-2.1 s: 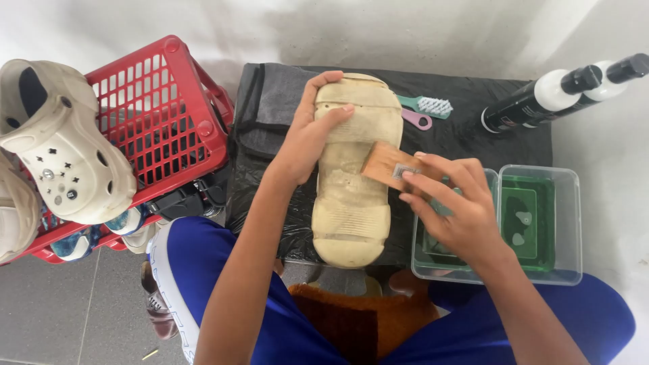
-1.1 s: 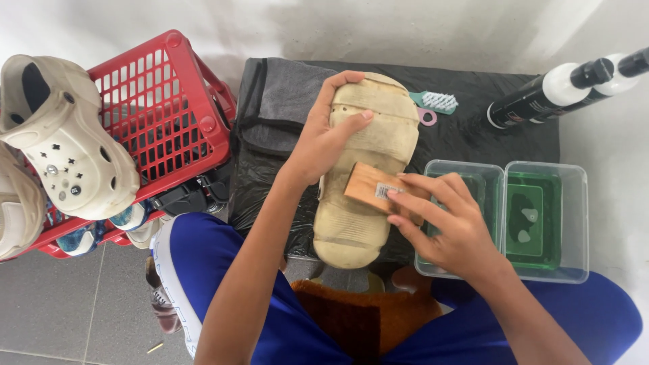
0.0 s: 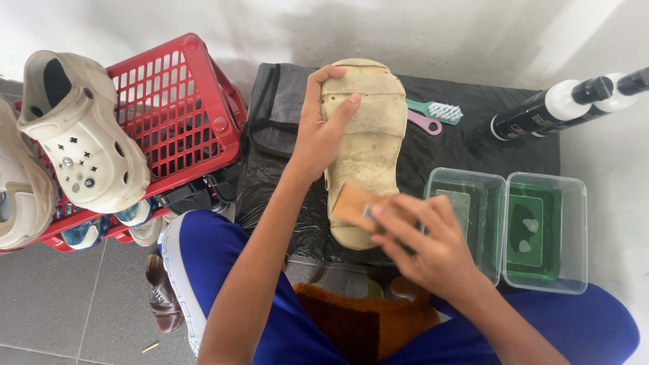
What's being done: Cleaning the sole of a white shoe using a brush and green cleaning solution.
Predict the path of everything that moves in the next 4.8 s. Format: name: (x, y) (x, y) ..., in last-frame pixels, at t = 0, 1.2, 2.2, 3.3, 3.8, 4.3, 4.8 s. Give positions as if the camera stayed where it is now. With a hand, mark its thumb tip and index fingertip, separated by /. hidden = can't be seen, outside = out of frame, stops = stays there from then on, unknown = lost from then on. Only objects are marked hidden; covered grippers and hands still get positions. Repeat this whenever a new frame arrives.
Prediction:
wooden scrub brush: (371, 212) (378, 215) (361, 245) (387, 207) (383, 212) (369, 233) (402, 199)
left hand: (355, 96)/(344, 76) (355, 96)/(344, 78) (356, 96)/(345, 77) (364, 96)/(350, 71) (366, 95)/(349, 69) (369, 95)/(351, 70) (384, 95)/(342, 70)
right hand: (376, 235)/(376, 211) (384, 235)/(385, 215) (369, 259)/(365, 243) (394, 226)/(399, 192) (387, 232)/(392, 199) (374, 249)/(374, 221) (402, 222)/(414, 179)

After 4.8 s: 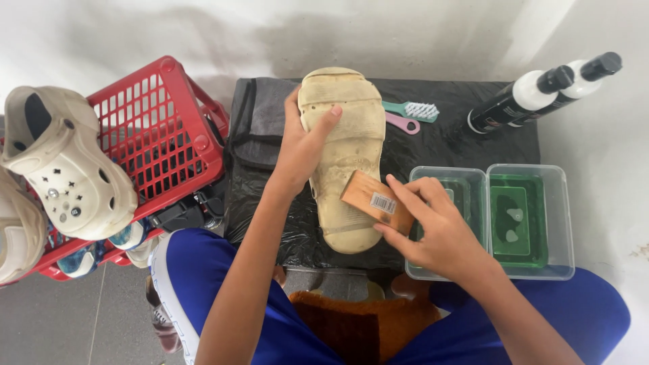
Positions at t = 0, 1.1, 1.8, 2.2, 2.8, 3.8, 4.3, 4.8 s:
off-white clog with dirty sole: (346, 160) (370, 202) (366, 198) (365, 196) (361, 192) (343, 195) stops
wooden scrub brush: (379, 202) (554, 201) (531, 201) (549, 198) (430, 152) (430, 163) (408, 188) (427, 168)
left hand: (349, 103)/(311, 80) (380, 155)/(379, 135) (379, 152)/(380, 149) (376, 149)/(366, 117) (361, 141)/(357, 114) (369, 141)/(373, 110) (357, 140)/(364, 111) (358, 138)/(364, 113)
right hand: (382, 224)/(388, 181) (542, 209)/(549, 219) (518, 209)/(537, 221) (534, 211)/(553, 195) (423, 170)/(432, 123) (417, 176)/(446, 136) (400, 209)/(420, 166) (414, 190)/(442, 148)

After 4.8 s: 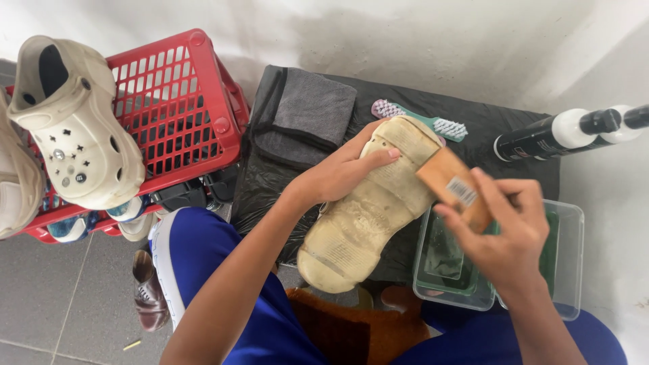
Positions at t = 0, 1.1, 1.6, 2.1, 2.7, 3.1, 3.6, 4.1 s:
wooden scrub brush: (456, 190) (431, 215) (450, 200) (449, 199) (446, 200) (439, 207) (411, 233) (444, 210)
left hand: (398, 148)/(400, 122) (401, 142)/(403, 98) (406, 144)/(404, 97) (406, 147)/(403, 102) (403, 144)/(402, 98) (396, 137)/(394, 97) (389, 134)/(391, 93) (382, 127)/(385, 90)
right hand: (438, 209)/(477, 172) (424, 228)/(444, 194) (439, 215)/(467, 180) (440, 213)/(466, 181) (435, 215)/(464, 180) (434, 216)/(459, 188) (407, 239)/(419, 214) (441, 220)/(462, 192)

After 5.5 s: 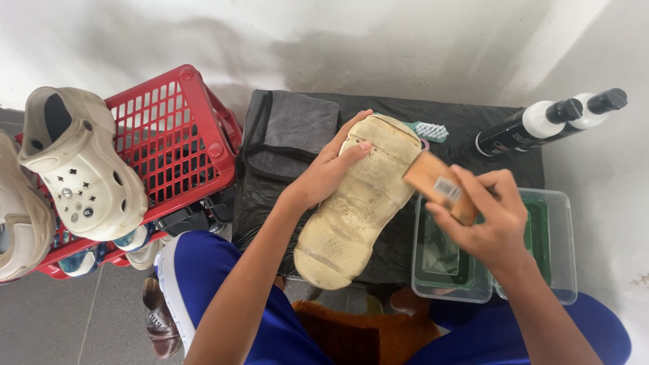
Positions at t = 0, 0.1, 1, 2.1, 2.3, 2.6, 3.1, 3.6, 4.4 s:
wooden scrub brush: (443, 188) (433, 196) (438, 186) (441, 184) (422, 203) (428, 195) (437, 188) (439, 187) (429, 197)
left hand: (370, 145)/(370, 109) (371, 145)/(372, 107) (380, 152)/(381, 112) (384, 149)/(384, 110) (379, 145)/(380, 107) (378, 147)/(377, 109) (386, 155)/(386, 112) (388, 158)/(384, 110) (381, 153)/(380, 111)
right hand: (435, 199)/(456, 169) (427, 211)/(445, 180) (429, 202)/(452, 167) (431, 199)/(455, 165) (414, 218)/(433, 183) (418, 213)/(440, 177) (427, 203)/(448, 171) (429, 204)/(452, 170) (422, 211)/(443, 179)

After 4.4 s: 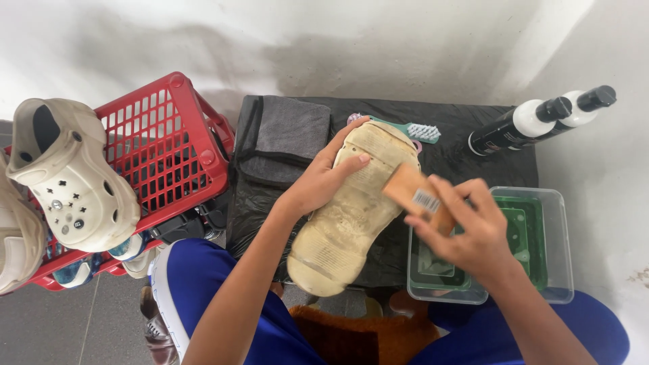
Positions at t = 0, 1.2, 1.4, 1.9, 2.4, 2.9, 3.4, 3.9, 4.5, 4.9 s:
wooden scrub brush: (421, 199) (409, 215) (430, 187) (407, 215) (548, 204) (540, 235) (533, 229) (523, 219) (433, 166) (431, 185)
left hand: (370, 156)/(368, 113) (360, 149)/(364, 109) (362, 149)/(366, 108) (360, 147)/(366, 108) (366, 150)/(370, 115) (370, 149)/(373, 115) (368, 148)/(374, 114) (373, 150)/(374, 115) (364, 146)/(369, 114) (369, 151)/(375, 117)
right hand: (414, 212)/(434, 180) (403, 229)/(415, 196) (417, 205)/(440, 172) (399, 229)/(413, 194) (533, 211)/(566, 190) (527, 239)/(552, 233) (520, 233)/(538, 229) (512, 228)/(535, 206) (421, 177)/(445, 143) (418, 203)/(445, 164)

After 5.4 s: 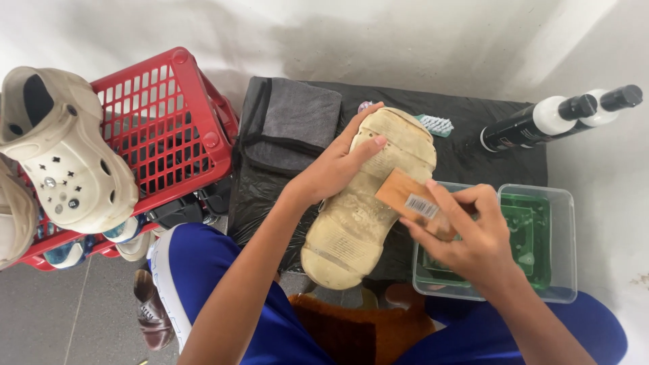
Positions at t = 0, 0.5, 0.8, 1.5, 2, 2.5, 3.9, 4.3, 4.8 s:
wooden scrub brush: (417, 205) (390, 221) (404, 227) (406, 192) (415, 182) (426, 169) (427, 194) (444, 176) (429, 200)
left hand: (385, 136)/(383, 99) (374, 132)/(379, 100) (368, 132)/(376, 100) (372, 128)/(373, 98) (374, 129)/(376, 99) (378, 134)/(385, 103) (384, 138)/(394, 107) (390, 137)/(393, 102) (379, 132)/(383, 99)
right hand: (413, 212)/(431, 182) (386, 229)/(404, 227) (396, 245)/(413, 204) (397, 207)/(417, 172) (406, 197)/(427, 161) (413, 184)/(437, 145) (416, 216)/(438, 172) (437, 188)/(457, 155) (415, 213)/(437, 177)

